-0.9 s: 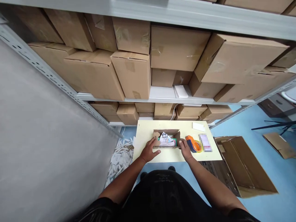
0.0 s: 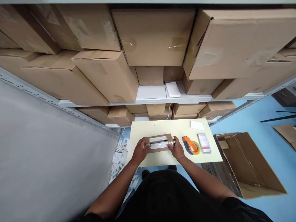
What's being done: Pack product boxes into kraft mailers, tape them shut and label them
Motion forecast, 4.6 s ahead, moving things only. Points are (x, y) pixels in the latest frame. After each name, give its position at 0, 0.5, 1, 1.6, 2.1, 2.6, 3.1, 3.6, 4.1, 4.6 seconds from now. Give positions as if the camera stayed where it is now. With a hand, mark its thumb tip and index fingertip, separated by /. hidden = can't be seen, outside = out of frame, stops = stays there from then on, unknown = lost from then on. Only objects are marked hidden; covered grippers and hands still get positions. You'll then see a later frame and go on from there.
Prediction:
orange and blue tape dispenser: (191, 146) (190, 145) (191, 145) (171, 142) (161, 144) (160, 143) (159, 143) (160, 143) (188, 140) (185, 147)
left hand: (149, 144)/(149, 140) (152, 144)/(155, 142) (150, 148)/(155, 143) (151, 149)/(156, 145) (151, 140)/(154, 142) (150, 141)/(150, 144) (144, 143)/(146, 145) (154, 152)/(151, 140) stops
right hand: (169, 144)/(173, 137) (186, 148)/(187, 145) (188, 149)/(190, 149) (172, 141)/(177, 146) (160, 142)/(166, 145) (158, 142)/(165, 144) (156, 142)/(164, 142) (157, 141)/(164, 141) (184, 136)/(192, 140) (180, 139)/(184, 144)

